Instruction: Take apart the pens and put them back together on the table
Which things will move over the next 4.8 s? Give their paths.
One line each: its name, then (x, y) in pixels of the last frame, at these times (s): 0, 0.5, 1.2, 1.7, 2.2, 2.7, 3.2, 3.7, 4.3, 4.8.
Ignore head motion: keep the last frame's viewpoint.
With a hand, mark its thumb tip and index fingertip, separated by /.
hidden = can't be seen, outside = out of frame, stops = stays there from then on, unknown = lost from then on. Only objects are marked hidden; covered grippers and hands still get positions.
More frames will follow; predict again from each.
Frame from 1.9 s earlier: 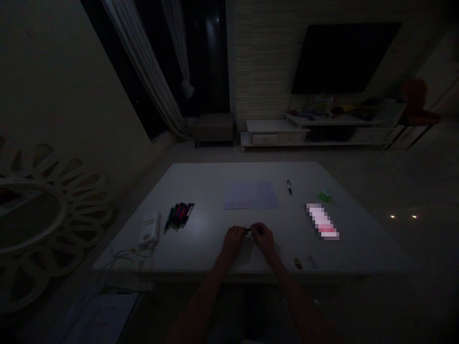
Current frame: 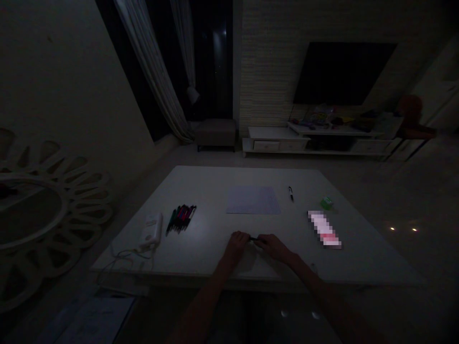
black and white pen: (254, 239) (254, 237) (279, 197) (277, 192) (274, 187) (268, 194) (266, 195) (269, 195) (296, 187) (291, 190)
left hand: (248, 242)/(251, 241) (247, 239)/(249, 232) (237, 223)/(237, 215) stops
right hand: (256, 242)/(259, 248) (257, 240)/(257, 242) (291, 190)/(287, 204) (292, 186)/(285, 197) (276, 182)/(275, 192) (262, 192)/(261, 197) (261, 198)/(261, 201) (263, 195)/(262, 196) (293, 191)/(300, 185) (290, 195)/(293, 193)

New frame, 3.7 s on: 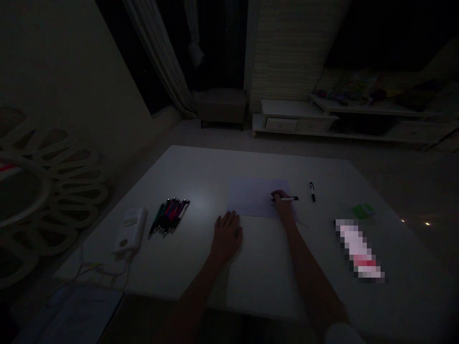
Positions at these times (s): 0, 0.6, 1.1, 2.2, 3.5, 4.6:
black and white pen: (285, 199) (323, 188) (314, 189) (307, 198) stops
right hand: (275, 194)/(273, 194) (317, 191)/(326, 183) (310, 193)/(313, 190) (313, 276)/(319, 258) (263, 260)/(262, 271) (261, 263)/(261, 267)

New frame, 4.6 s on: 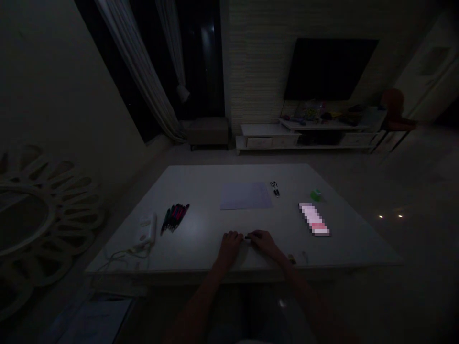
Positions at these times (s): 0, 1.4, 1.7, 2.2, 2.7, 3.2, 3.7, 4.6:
right hand: (249, 234)/(249, 240) (248, 233)/(248, 237) (248, 233)/(248, 237) (248, 232)/(248, 235) (247, 233)/(249, 235) (246, 234)/(247, 233) (247, 230)/(248, 234) (251, 231)/(252, 231)

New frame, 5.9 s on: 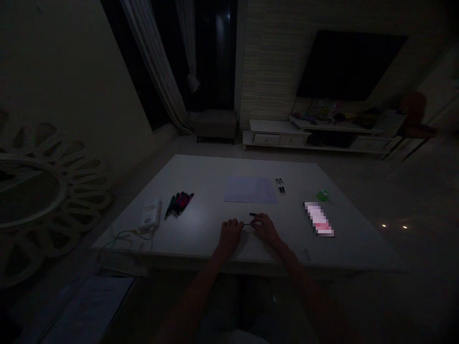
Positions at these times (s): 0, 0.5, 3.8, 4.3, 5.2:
left hand: (239, 229)/(241, 226) (238, 229)/(241, 226) (209, 225)/(211, 219) (245, 224)/(247, 222) (237, 225)/(241, 218)
right hand: (252, 224)/(252, 224) (261, 216)/(260, 217) unknown

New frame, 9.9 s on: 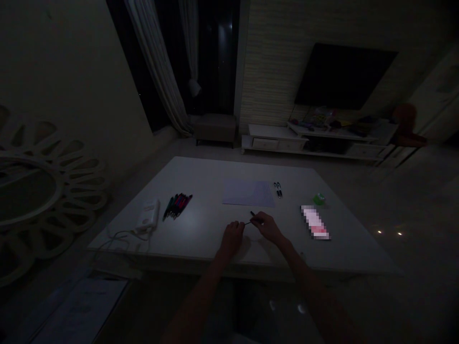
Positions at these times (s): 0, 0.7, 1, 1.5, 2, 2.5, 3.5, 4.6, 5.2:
black pen barrel: (255, 216) (259, 217) (262, 220) (253, 225) (250, 226) (250, 228) (251, 231) stops
right hand: (252, 222)/(251, 223) (261, 219)/(260, 218) (266, 221)/(263, 219) (255, 226)/(252, 223) (252, 225)/(254, 231) (254, 225)/(257, 235) (254, 226)/(257, 239) (254, 226)/(256, 236) (252, 234)/(252, 233)

